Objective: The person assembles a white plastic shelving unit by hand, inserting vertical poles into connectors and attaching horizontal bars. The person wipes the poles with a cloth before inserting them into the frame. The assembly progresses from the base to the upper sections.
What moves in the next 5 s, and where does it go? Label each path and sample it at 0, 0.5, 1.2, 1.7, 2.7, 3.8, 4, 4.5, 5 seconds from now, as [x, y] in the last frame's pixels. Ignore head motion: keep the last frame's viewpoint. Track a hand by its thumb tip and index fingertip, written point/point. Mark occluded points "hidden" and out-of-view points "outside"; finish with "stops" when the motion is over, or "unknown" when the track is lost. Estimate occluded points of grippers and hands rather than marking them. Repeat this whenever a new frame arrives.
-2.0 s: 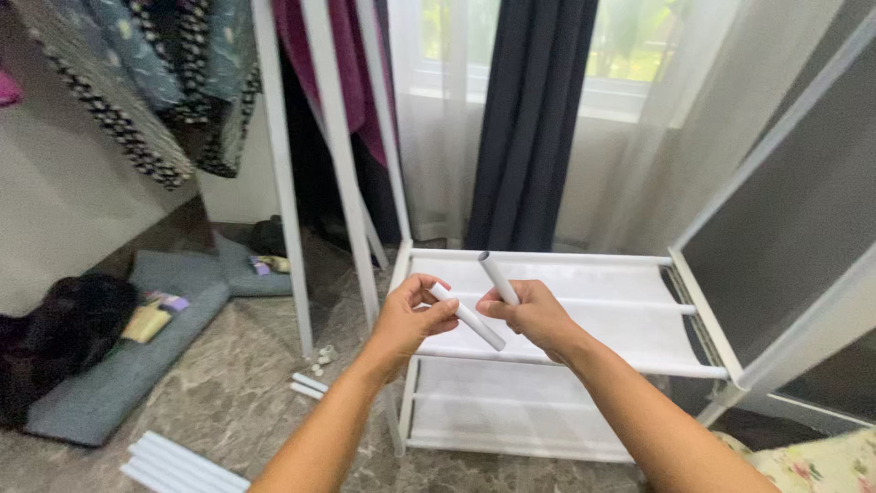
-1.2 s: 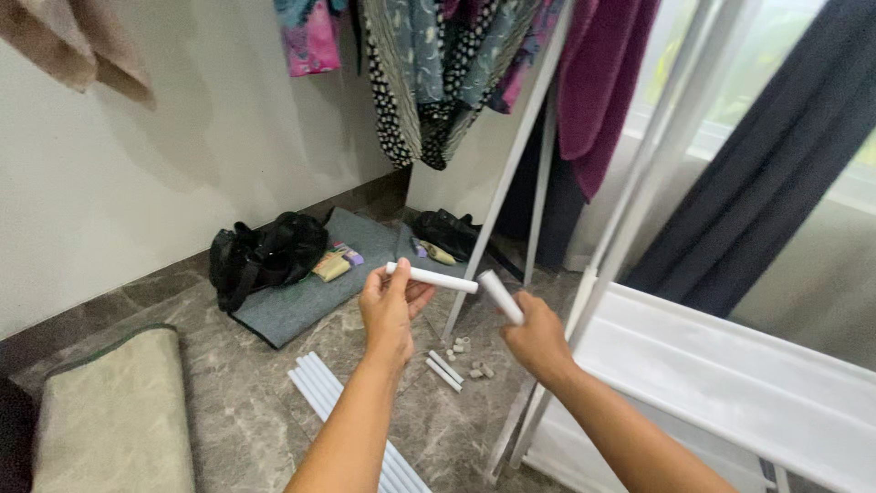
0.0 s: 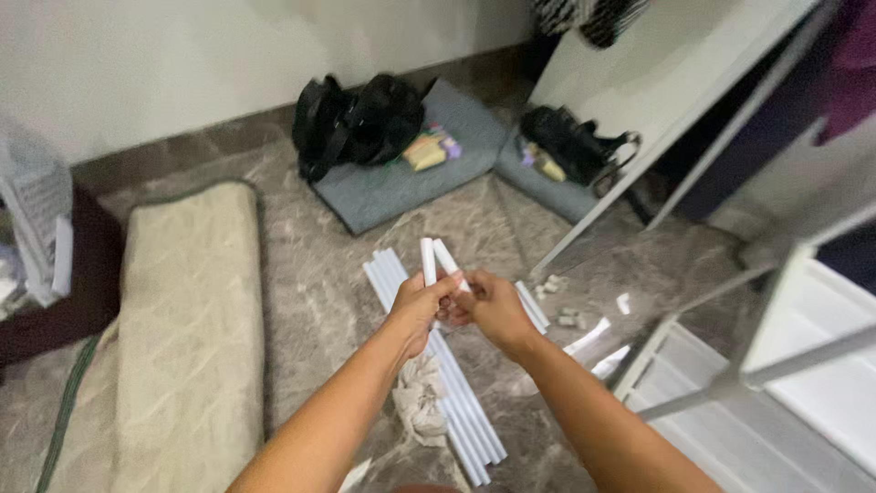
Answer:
short white tube: [430, 278] [377, 333] [566, 212] [756, 319] [804, 356] [782, 334] [757, 331] [794, 351] [842, 387]
short white tube: [453, 271] [394, 319] [641, 224] outside outside [871, 417] [813, 413] [830, 431] [830, 431]
beige wiping cloth: [422, 397] [415, 399] [737, 283] outside outside outside outside outside outside
left hand: [457, 275]/[454, 281] [390, 311]/[394, 315] [625, 209]/[638, 208] outside outside outside/[867, 394] [847, 391]/[796, 376] outside outside
right hand: [457, 292]/[452, 288] [435, 377]/[434, 366] [647, 268]/[648, 242] outside outside outside outside outside outside

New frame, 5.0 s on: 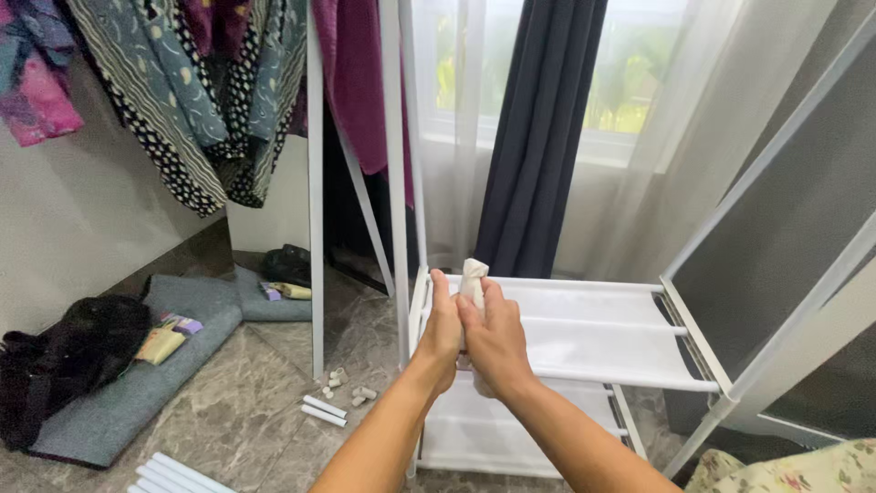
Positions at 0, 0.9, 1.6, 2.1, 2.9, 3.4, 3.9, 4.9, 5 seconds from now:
short white tube: [467, 312] [450, 277] [437, 289] [474, 327] [485, 330] stops
short white tube: [323, 416] [323, 416] [323, 416] [323, 416] [323, 416] [323, 416] [323, 416] [309, 265] [318, 254]
beige wiping cloth: [476, 315] [486, 374] [465, 349] [549, 363] [493, 388] [380, 438] [365, 439] [325, 320] [347, 293]
left hand: [435, 278]/[490, 300] [451, 268]/[462, 265] [441, 278]/[435, 289] [472, 305]/[468, 317] [457, 351]/[457, 356] [324, 378]/[326, 379] [338, 409]/[335, 419] [312, 286]/[327, 284] [319, 279]/[337, 273]
right hand: [463, 300]/[474, 284] [452, 303]/[460, 310] [452, 320]/[462, 328] [531, 303]/[530, 326] [454, 335]/[461, 341] [356, 395]/[367, 394] [362, 405]/[369, 412] [341, 295]/[334, 287] [366, 261]/[353, 266]

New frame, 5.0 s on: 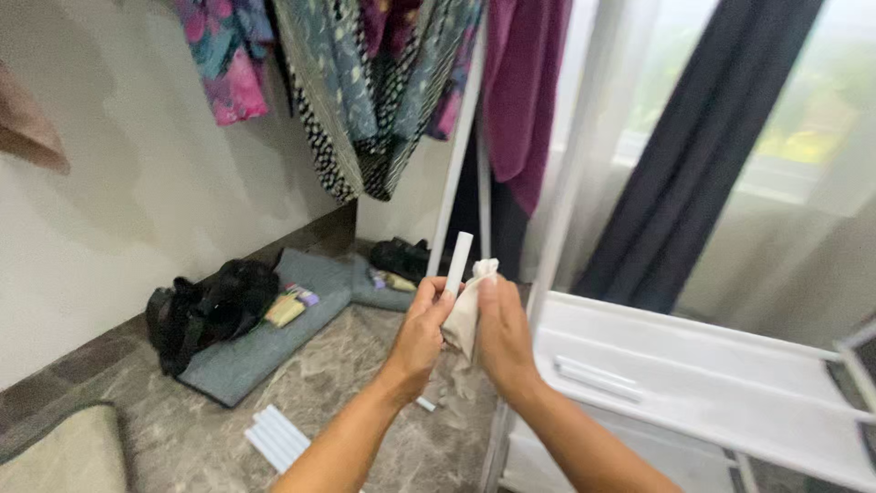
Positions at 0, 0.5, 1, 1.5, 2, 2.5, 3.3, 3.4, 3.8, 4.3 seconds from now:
short white tube: [456, 271] [547, 334] [586, 358] [596, 352] [606, 351] [618, 347] [594, 372] stops
beige wiping cloth: [468, 312] [608, 379] [592, 405] [605, 411] [641, 455] [663, 425] [670, 440] [656, 435] [554, 445] [473, 488]
left hand: [445, 294]/[459, 291] [528, 336]/[552, 337] [583, 336]/[596, 370] [582, 349]/[606, 360] [591, 330]/[595, 335] [596, 339]/[588, 339] [563, 348]/[542, 331] [573, 358]/[561, 346] [503, 376]/[503, 381] [416, 416]/[413, 421]
right hand: [493, 285]/[476, 288] [647, 316]/[612, 315] [609, 312]/[582, 331] [587, 342]/[583, 352] [605, 372]/[600, 387] [661, 345]/[654, 366] [641, 356]/[646, 368] [627, 356]/[634, 366] [526, 381]/[536, 373] [456, 438]/[466, 443]

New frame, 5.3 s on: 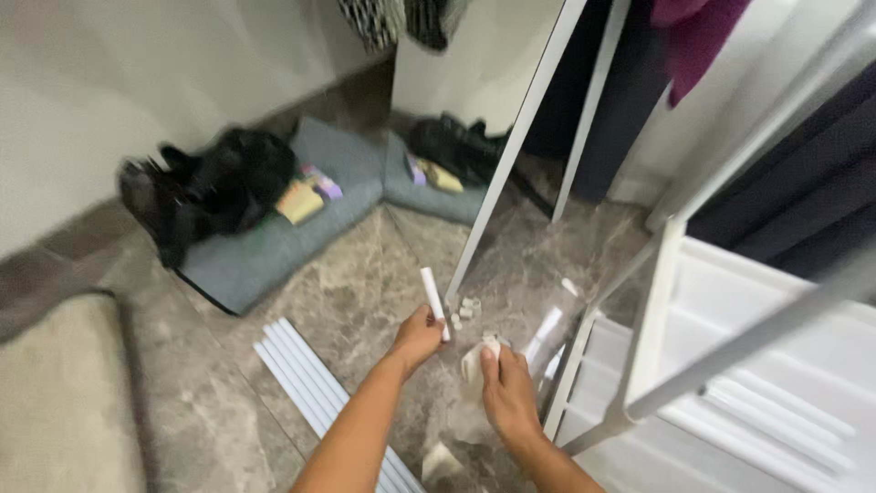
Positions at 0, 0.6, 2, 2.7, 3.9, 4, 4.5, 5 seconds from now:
short white tube: [435, 304] [729, 383] outside outside [774, 384] [785, 390] stops
beige wiping cloth: [479, 370] outside outside outside outside outside outside [484, 437]
left hand: [440, 322]/[438, 321] [655, 454]/[657, 429] outside outside [781, 431]/[766, 447] [772, 452]/[760, 474] [514, 328]/[518, 340] [469, 355]/[470, 334]
right hand: [487, 352]/[486, 359] [690, 375]/[656, 369] outside outside [853, 409]/[853, 381] [873, 404]/[868, 380] [550, 432]/[575, 408] [507, 379]/[519, 371]

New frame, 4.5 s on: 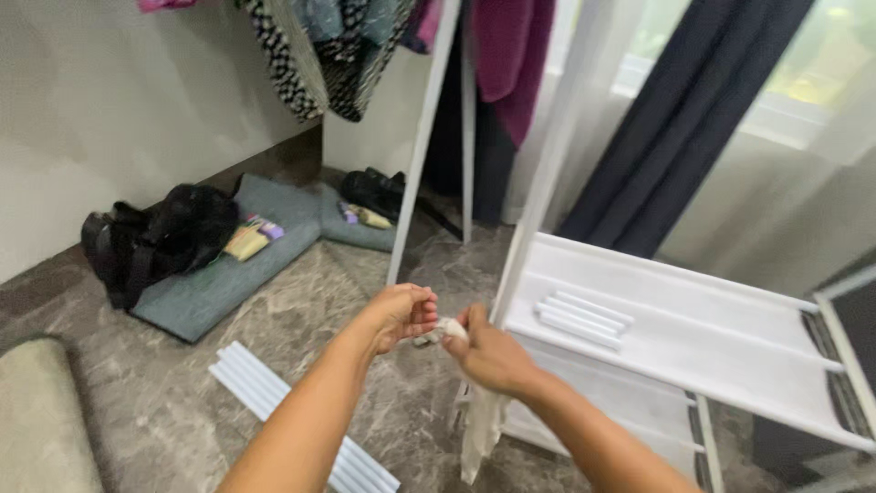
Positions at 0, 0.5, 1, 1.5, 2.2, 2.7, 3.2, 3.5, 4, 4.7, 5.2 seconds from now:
beige wiping cloth: [479, 408] [422, 392] [430, 382] [416, 317] [524, 346] [508, 368] [547, 355] [548, 367] [504, 380] [551, 351] [516, 378]
off-white plastic connector: [422, 334] [422, 334] [430, 336] [400, 277] [463, 275] [476, 270] [450, 275] [478, 286] [495, 283] [494, 261] [499, 266]
left hand: [428, 290]/[431, 299] [410, 339]/[410, 323] [425, 340]/[431, 329] [396, 267]/[403, 270] [457, 254]/[480, 265] [458, 245]/[462, 259] [471, 289]/[449, 271] [478, 291]/[470, 272] [493, 287]/[490, 265] [485, 277]/[490, 257] [471, 276]/[482, 249]
right hand: [447, 340]/[465, 329] [436, 344]/[447, 341] [440, 352]/[446, 354] [419, 296]/[419, 294] [491, 293]/[490, 261] [499, 295]/[470, 274] [530, 282]/[509, 273] [504, 305]/[483, 276] [502, 286]/[489, 295] [530, 278]/[518, 267] [515, 285]/[501, 293]

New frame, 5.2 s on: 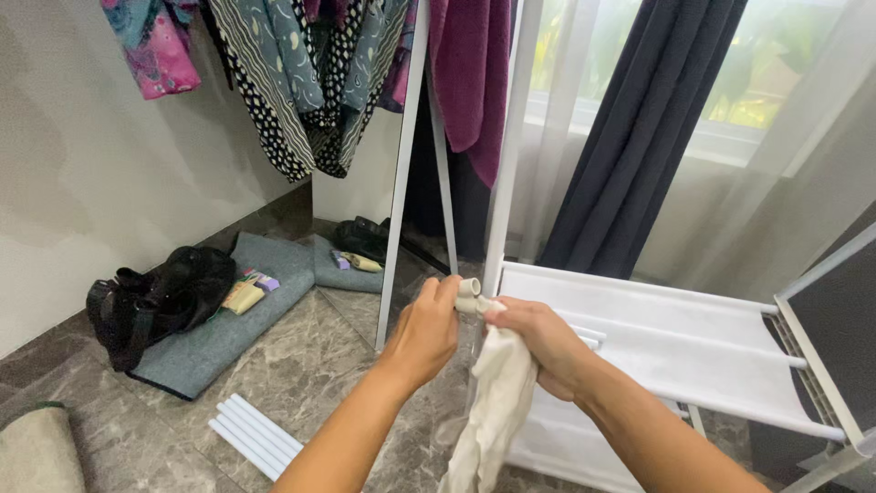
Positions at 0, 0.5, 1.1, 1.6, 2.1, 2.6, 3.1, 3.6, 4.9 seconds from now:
beige wiping cloth: [495, 400] [513, 366] [493, 397] [575, 368] [635, 385] [618, 380] [490, 431] [421, 412] [393, 335]
off-white plastic connector: [471, 296] [476, 298] [482, 310] [515, 317] [555, 317] [566, 329] stops
off-white plastic connector: hidden hidden hidden hidden [395, 349] [395, 349] [395, 349] [395, 349] [389, 293]
left hand: [449, 308]/[457, 283] [455, 311]/[459, 297] [457, 319]/[470, 302] [508, 334]/[517, 323] [538, 325]/[542, 313] [545, 324]/[547, 303] [434, 357]/[441, 355] [391, 362]/[393, 354] [383, 277]/[397, 279]
right hand: [488, 313]/[477, 322] [503, 311]/[487, 298] [500, 315]/[486, 320] [577, 302]/[559, 299] [617, 321]/[600, 318] [592, 319]/[575, 310] [447, 367]/[440, 358] [420, 369]/[426, 362] [400, 304]/[406, 291]

